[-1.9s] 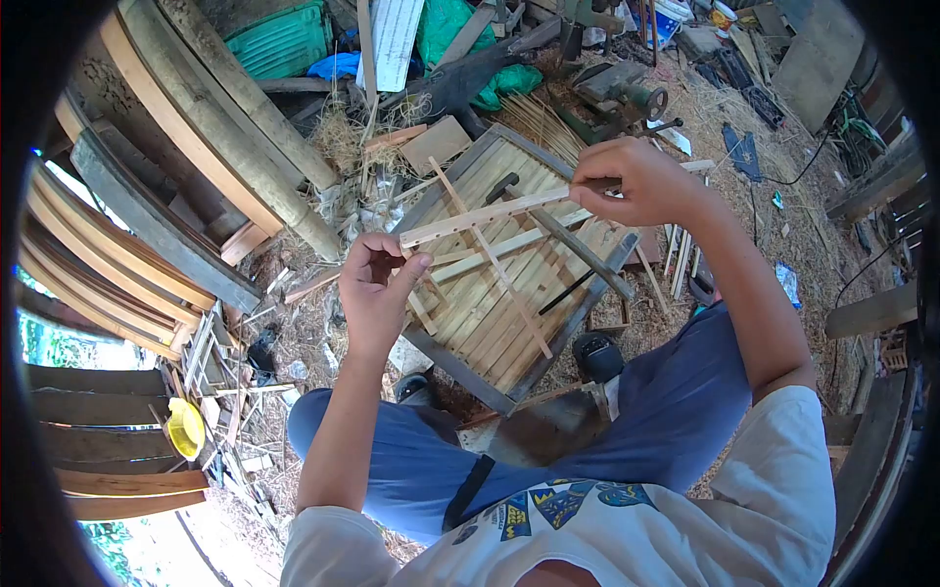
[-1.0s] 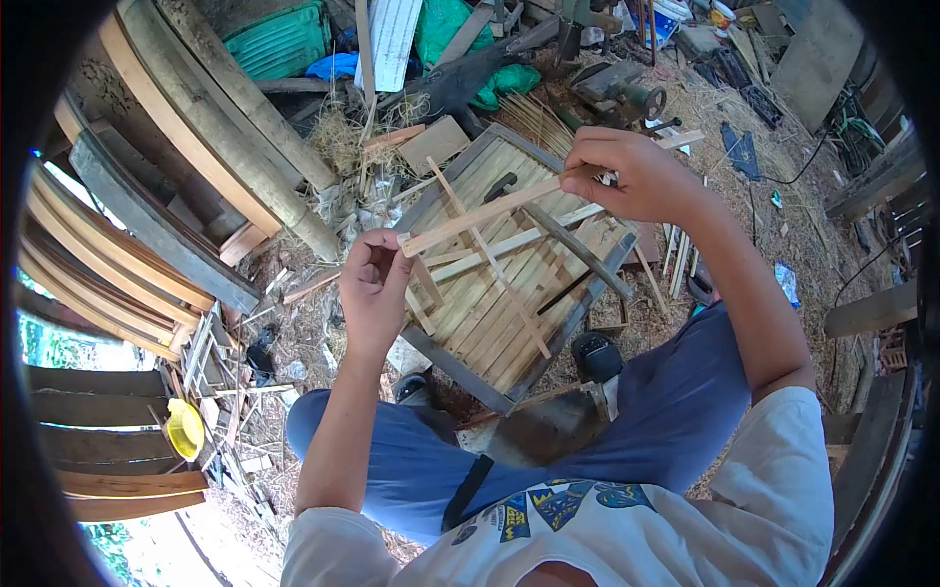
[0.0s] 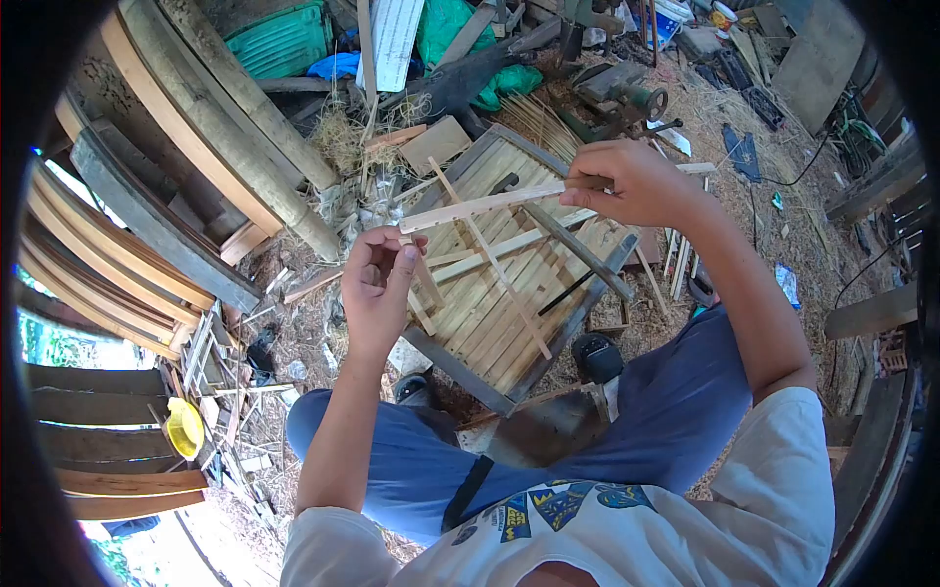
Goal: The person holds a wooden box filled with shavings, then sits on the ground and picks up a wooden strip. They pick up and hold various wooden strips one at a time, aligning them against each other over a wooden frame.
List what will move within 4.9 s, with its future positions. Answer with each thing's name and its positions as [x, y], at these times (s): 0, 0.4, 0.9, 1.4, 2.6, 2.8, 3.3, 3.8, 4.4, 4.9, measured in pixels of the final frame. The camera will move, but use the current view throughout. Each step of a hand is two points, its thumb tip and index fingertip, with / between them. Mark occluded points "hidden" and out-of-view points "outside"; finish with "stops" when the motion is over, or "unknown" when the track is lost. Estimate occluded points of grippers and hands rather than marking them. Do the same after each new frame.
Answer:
long drilled wooden strip: [546, 191] [547, 196] [547, 197] [544, 198] [540, 200] [540, 197] [541, 192] [538, 193] [534, 190] [523, 196]

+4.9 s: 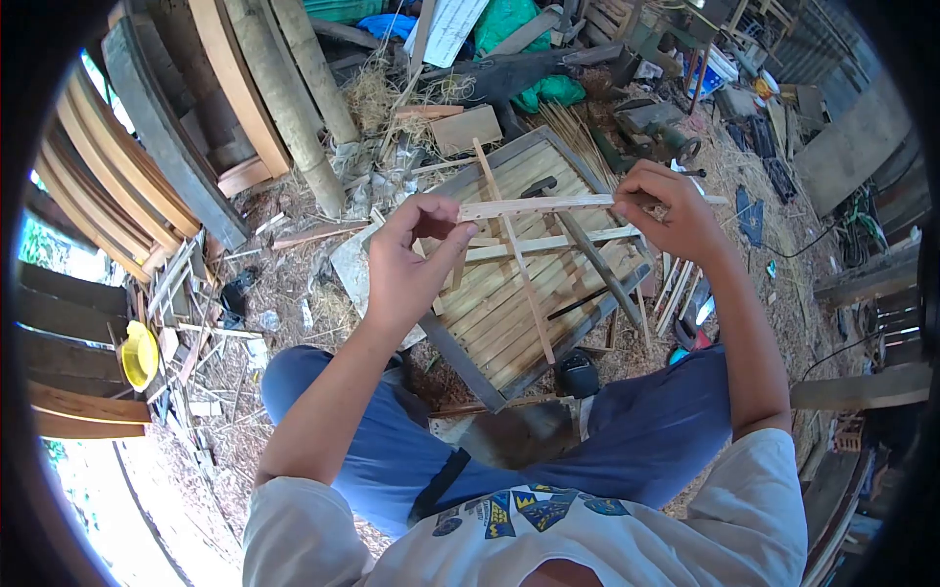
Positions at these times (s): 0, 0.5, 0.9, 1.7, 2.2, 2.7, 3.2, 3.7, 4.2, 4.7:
long drilled wooden strip: [587, 201] [555, 211] [554, 212] [597, 202] [588, 193] [568, 176] [544, 194] [539, 212] [538, 188] [534, 202]
short wooden strip: [460, 264] hidden hidden [461, 254] [451, 253] [432, 241] [444, 273] [445, 273] [462, 263] [467, 238]
left hand: [470, 231]/[454, 211] [480, 241]/[466, 225] [476, 242]/[461, 226] [457, 229]/[446, 224] [440, 219]/[425, 214] [402, 196]/[397, 189] [411, 215]/[406, 215] [415, 217]/[405, 214] [436, 212]/[431, 201] [431, 209]/[425, 196]
right hand: [622, 208]/[625, 199] [618, 211]/[619, 202] [619, 211]/[619, 204] [620, 212]/[619, 200] [629, 203]/[623, 185] [619, 195]/[616, 180] [573, 212]/[578, 209] [559, 228]/[565, 220] [565, 217]/[571, 212] [567, 224]/[571, 214]

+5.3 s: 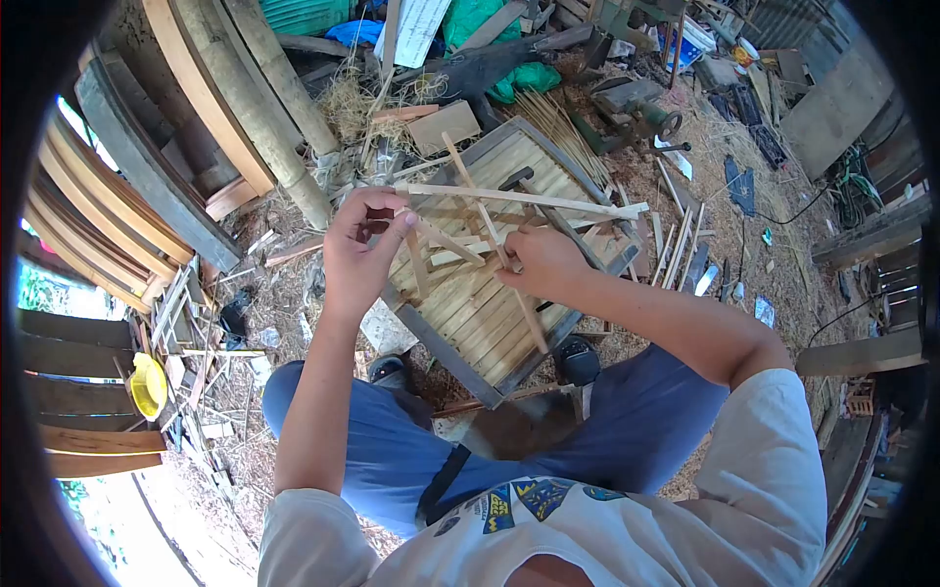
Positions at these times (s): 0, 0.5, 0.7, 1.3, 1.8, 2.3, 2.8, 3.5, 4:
short wooden strip: [446, 241] [445, 242] [446, 239] [450, 254] [447, 250] [426, 237] [443, 249] [446, 253] [454, 254]
short drilled wooden strip: [464, 241] [464, 241] [464, 241] [477, 236] [445, 203] [449, 217] [537, 179] [480, 228] [480, 228]
long pale wooden strip: [570, 225] [570, 225] [570, 225] [570, 225] [570, 225] [570, 225] [570, 225] [570, 225] [532, 250]
right hand: [505, 271]/[517, 258] [509, 242]/[515, 238] [507, 237]/[513, 235] [498, 246]/[506, 240] [483, 227]/[484, 227] [485, 227]/[478, 217] [582, 184]/[572, 176] [554, 198]/[553, 193] [594, 235]/[583, 222]

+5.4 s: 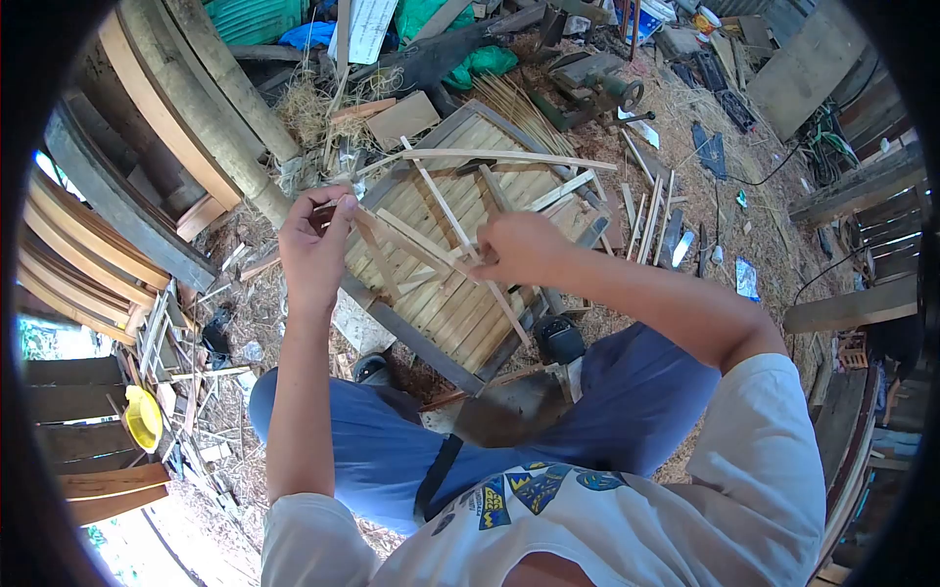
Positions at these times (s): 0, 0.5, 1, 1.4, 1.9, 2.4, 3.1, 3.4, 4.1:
short wooden strip: [402, 242] [397, 246] [405, 245] [405, 240] [497, 230] [541, 197] [432, 218] [352, 216] [359, 226]
short drilled wooden strip: [423, 241] [423, 257] [429, 254] [428, 248] [520, 226] [562, 215] [448, 207] [391, 205] [391, 205]
long drilled wooden strip: [607, 245] [607, 245] [607, 245] [607, 245] [607, 245] [610, 227] [632, 119] [525, 100] [453, 120]
left hand: [351, 198]/[347, 190] [350, 203]/[344, 193] [348, 200]/[346, 193] [342, 200]/[342, 192] [466, 165]/[466, 158] [530, 150]/[528, 146] [369, 158]/[369, 152] [337, 189]/[336, 185] [314, 160]/[316, 159]
right hand: [478, 272]/[494, 252] [490, 262]/[492, 264] [554, 213]/[541, 197] [573, 172]/[566, 160] [661, 245]/[660, 240] [619, 275]/[620, 271] [696, 201]/[681, 213] [637, 165]/[636, 169] [588, 187]/[590, 187]

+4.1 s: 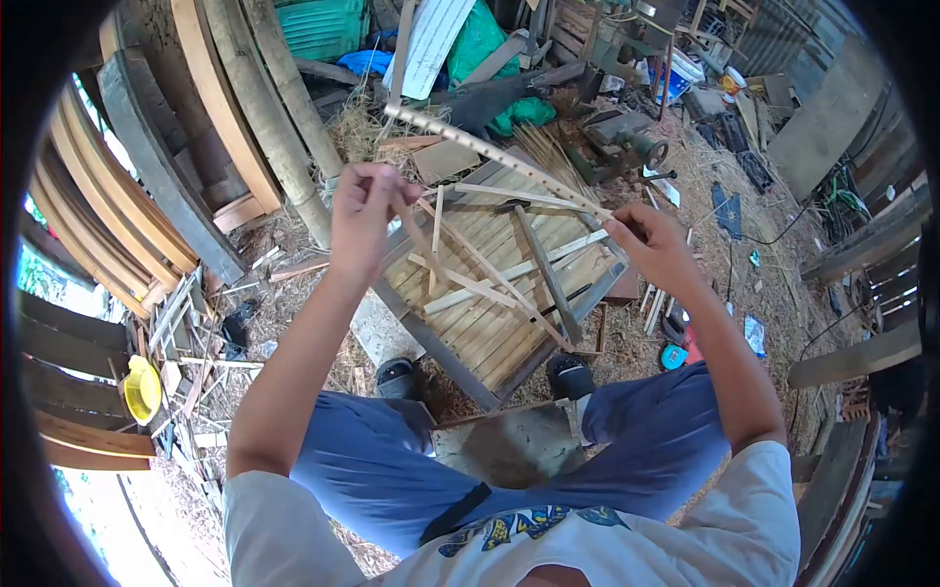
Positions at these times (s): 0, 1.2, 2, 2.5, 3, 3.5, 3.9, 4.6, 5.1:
short wooden strip: [417, 236] hidden [401, 239] [420, 255] [433, 266] [459, 280] [456, 282] [449, 280] [461, 291]
long drilled wooden strip: [507, 160] [506, 203] [521, 221] [517, 215] [521, 214] [557, 222] [563, 237] stops
left hand: [388, 173]/[389, 173] [385, 207]/[382, 195] [423, 242]/[413, 218] [416, 229]/[409, 210] [408, 228]/[412, 217] [436, 238]/[438, 230] [434, 249]/[434, 241] [429, 255]/[435, 240] [449, 259]/[449, 249]
right hand: [610, 227]/[612, 229] [629, 226]/[633, 220] [627, 228]/[625, 218] [629, 223]/[626, 216] [630, 225]/[627, 213] [613, 230]/[600, 212] [586, 247]/[583, 230] stops

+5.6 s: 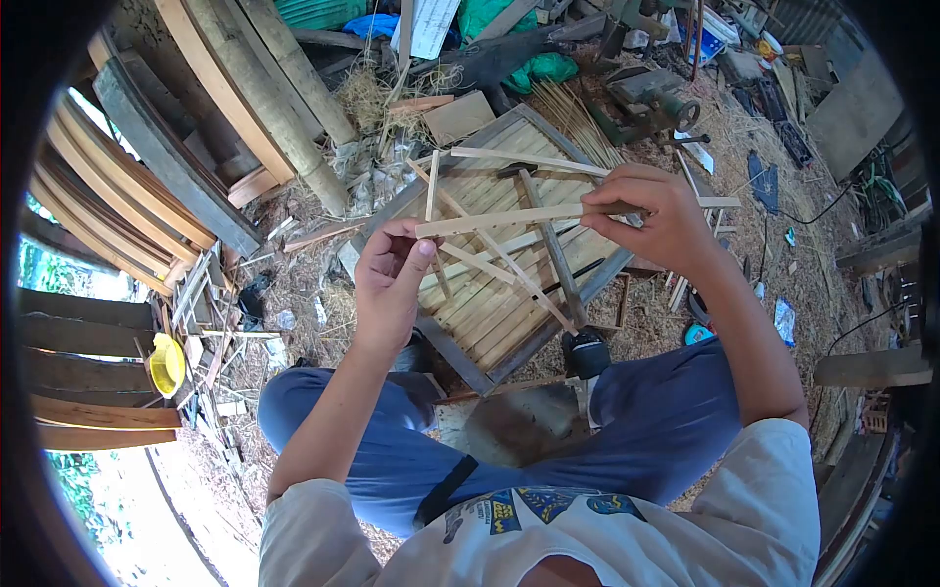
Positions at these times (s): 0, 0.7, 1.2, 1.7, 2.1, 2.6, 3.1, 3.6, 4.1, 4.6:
left hand: [423, 242]/[424, 226] [428, 248]/[422, 233] [428, 249]/[421, 235] [427, 249]/[418, 236] [419, 256]/[411, 240] stops

